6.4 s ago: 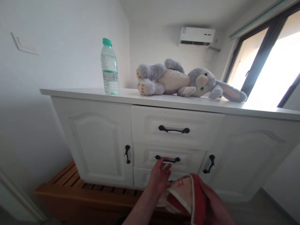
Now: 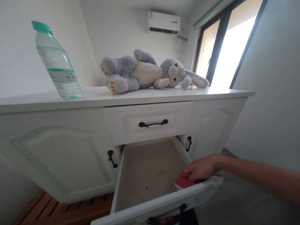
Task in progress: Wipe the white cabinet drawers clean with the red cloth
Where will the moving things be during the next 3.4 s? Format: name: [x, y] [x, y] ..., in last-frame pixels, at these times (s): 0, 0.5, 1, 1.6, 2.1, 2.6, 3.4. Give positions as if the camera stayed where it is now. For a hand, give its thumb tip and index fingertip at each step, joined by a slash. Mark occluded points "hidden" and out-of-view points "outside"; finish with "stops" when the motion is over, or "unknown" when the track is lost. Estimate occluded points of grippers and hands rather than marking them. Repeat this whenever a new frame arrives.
red and white cloth: [186, 181] [200, 173] [214, 166] [111, 153] [177, 139] [170, 157] [136, 151]
white drawer with black handle: hidden [166, 197] [154, 167] [154, 150] stops

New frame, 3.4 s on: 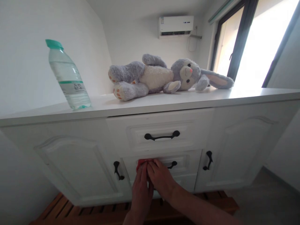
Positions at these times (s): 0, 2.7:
red and white cloth: [142, 165] [167, 183]
left hand: [147, 178]/[146, 163] [160, 224]/[158, 224]
right hand: [147, 170]/[145, 166] [166, 169]/[163, 166]

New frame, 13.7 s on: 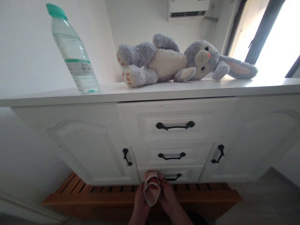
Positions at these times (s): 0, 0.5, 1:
red and white cloth: [152, 187] [168, 181] [184, 175]
left hand: [148, 181]/[149, 181] [163, 208]/[162, 203] [166, 165]/[167, 162]

